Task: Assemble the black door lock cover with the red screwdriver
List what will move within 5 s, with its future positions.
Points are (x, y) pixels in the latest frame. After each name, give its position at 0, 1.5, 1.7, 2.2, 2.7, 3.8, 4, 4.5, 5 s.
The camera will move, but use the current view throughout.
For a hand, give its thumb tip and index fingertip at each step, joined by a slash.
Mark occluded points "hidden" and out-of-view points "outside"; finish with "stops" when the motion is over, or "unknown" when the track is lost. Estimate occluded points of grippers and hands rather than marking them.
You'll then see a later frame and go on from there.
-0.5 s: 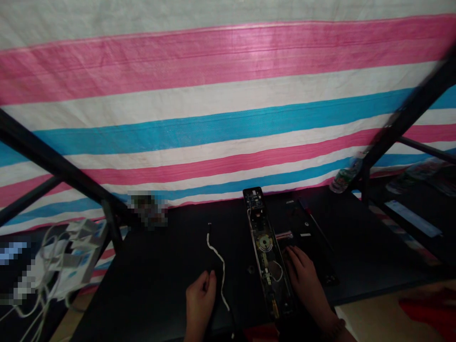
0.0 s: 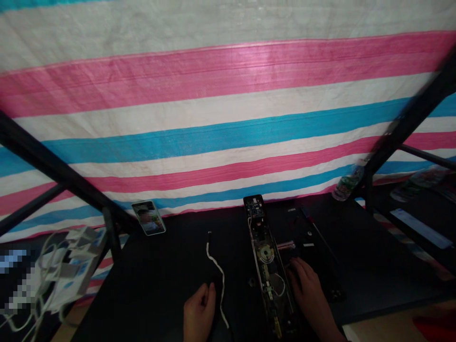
small metal ring: (252, 282) (252, 282) (252, 282) (252, 282) (252, 282) (248, 247) (267, 250) stops
left hand: (213, 286)/(207, 308) (212, 287)/(208, 307) (213, 287)/(208, 308) (212, 286)/(208, 306) (224, 285)/(221, 285) (251, 250)/(248, 245) (269, 250)/(269, 246) (266, 252)/(268, 246) (265, 252)/(269, 246)

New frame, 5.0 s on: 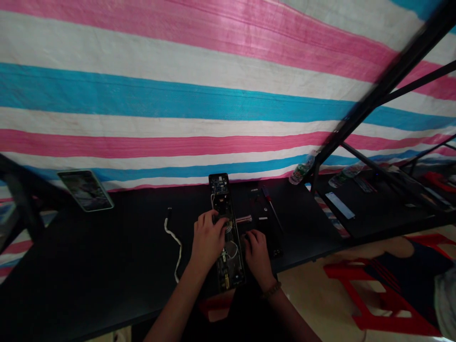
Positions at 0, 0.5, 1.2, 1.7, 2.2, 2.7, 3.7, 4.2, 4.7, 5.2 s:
small metal gear plate: (244, 237) (244, 238) (232, 227) (223, 232) stops
left hand: (222, 226)/(227, 220) (221, 227)/(225, 222) (222, 233)/(222, 219) (169, 250)/(167, 242) (173, 225)/(165, 224) (200, 207)/(200, 203) (219, 239)/(212, 222) (221, 242)/(214, 225) (222, 242)/(221, 230) (227, 238)/(219, 221)
right hand: (248, 240)/(244, 233) (247, 241)/(244, 234) (240, 225)/(235, 218) (228, 229)/(222, 222) (236, 239)/(236, 223) (242, 240)/(238, 232) (214, 210)/(212, 210) stops

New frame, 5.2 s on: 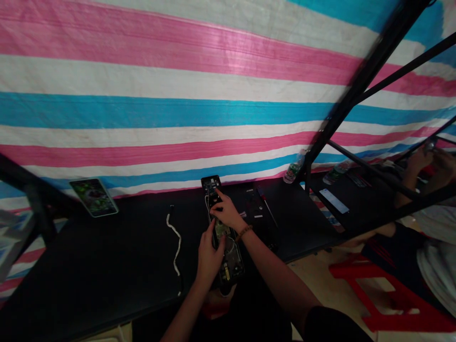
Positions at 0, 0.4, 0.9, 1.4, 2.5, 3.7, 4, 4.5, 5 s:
left hand: (223, 235)/(215, 220) (223, 234)/(217, 222) (225, 237)/(207, 222) (223, 246)/(208, 231) (224, 250)/(205, 233) (224, 248)/(205, 232) (225, 249)/(207, 233) (216, 245)/(206, 233) (214, 244)/(205, 234)
right hand: (211, 212)/(210, 213) (213, 213)/(209, 211) (210, 207)/(208, 195) (214, 199)/(207, 198) (209, 195)/(206, 197) (210, 194)/(208, 196) (210, 195)/(207, 196) (207, 196)/(206, 196) (215, 194)/(211, 196)

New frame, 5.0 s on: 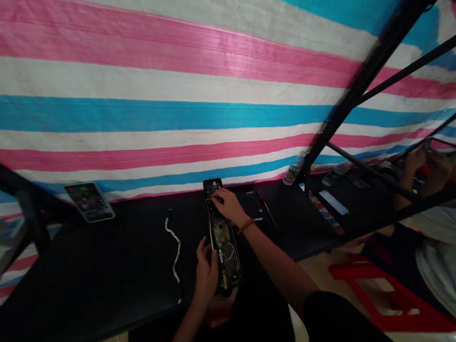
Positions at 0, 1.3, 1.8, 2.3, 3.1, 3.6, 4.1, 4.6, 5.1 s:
white cable with connectors: (179, 248) (170, 242) (222, 269) (225, 254) (237, 231) stops
left hand: (214, 249)/(205, 238) (172, 247)/(170, 249) (222, 278)/(217, 287) (226, 265)/(222, 275) (219, 233)/(213, 224) (218, 238)/(212, 225) stops
right hand: (215, 197)/(211, 199) (243, 236)/(237, 233) (230, 221)/(224, 211) (237, 222)/(230, 210) (224, 195)/(219, 195) stops

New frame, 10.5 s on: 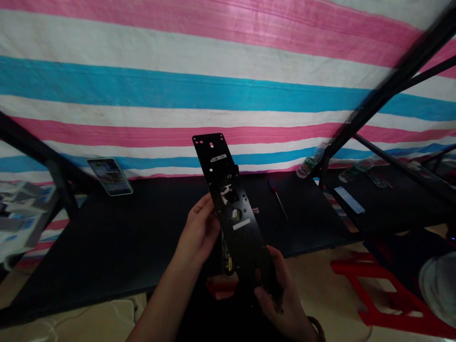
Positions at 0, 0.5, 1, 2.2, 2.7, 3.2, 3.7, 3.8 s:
white cable with connectors: (227, 193) (227, 193) (230, 216) (235, 222) stops
left hand: (223, 199)/(221, 194) (212, 219)/(205, 197) (226, 233)/(235, 223) (231, 224)/(217, 206) (230, 220)/(218, 206) (232, 220)/(219, 206) (226, 221)/(218, 210) (227, 223)/(219, 210)
right hand: (254, 290)/(263, 250) (249, 280)/(256, 250) (247, 274)/(257, 250) (238, 255)/(248, 233) (231, 258)/(244, 231) (233, 257)/(245, 231) (239, 233)/(236, 228) (239, 232)/(236, 229)

